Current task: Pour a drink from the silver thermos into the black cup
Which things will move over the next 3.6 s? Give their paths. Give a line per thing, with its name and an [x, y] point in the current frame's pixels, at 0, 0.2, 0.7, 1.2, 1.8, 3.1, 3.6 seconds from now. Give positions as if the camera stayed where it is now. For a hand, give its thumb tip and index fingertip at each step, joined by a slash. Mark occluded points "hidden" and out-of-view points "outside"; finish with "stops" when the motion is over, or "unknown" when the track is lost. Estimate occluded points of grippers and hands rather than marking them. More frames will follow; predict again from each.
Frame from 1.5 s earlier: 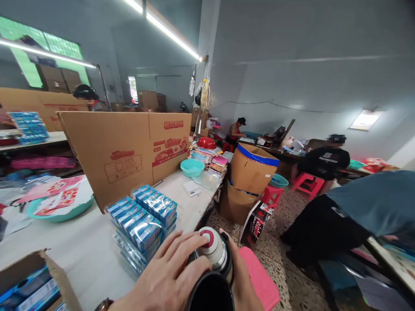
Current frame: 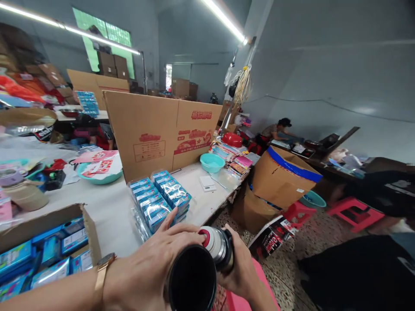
black cup with steel exterior: [191, 278] [186, 285] [184, 283] [188, 260] [190, 261] stops
silver thermos: [222, 251] [223, 253] [227, 255] [253, 253] [271, 245] [276, 234] [273, 234]
left hand: outside/[210, 250] outside/[205, 256] outside/[201, 255] [190, 282]/[194, 258] [195, 285]/[194, 258] [199, 288]/[196, 252] [198, 287]/[198, 254]
right hand: [217, 263]/[227, 231] [218, 264]/[228, 231] [224, 266]/[231, 231] [257, 264]/[239, 226] [260, 255]/[219, 226] [264, 244]/[217, 218] [262, 246]/[216, 217]

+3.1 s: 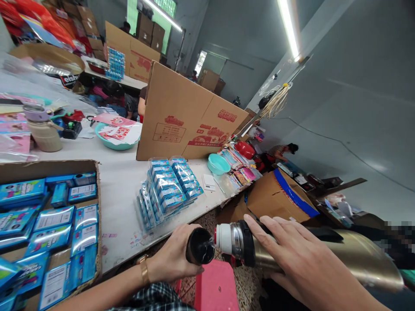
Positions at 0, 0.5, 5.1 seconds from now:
black cup with steel exterior: [200, 246] [201, 246] [192, 204]
left hand: [202, 271]/[204, 241] [203, 270]/[207, 243] [186, 297]/[177, 140]
right hand: [282, 255]/[247, 219] [282, 256]/[247, 218] [230, 219]/[204, 171]

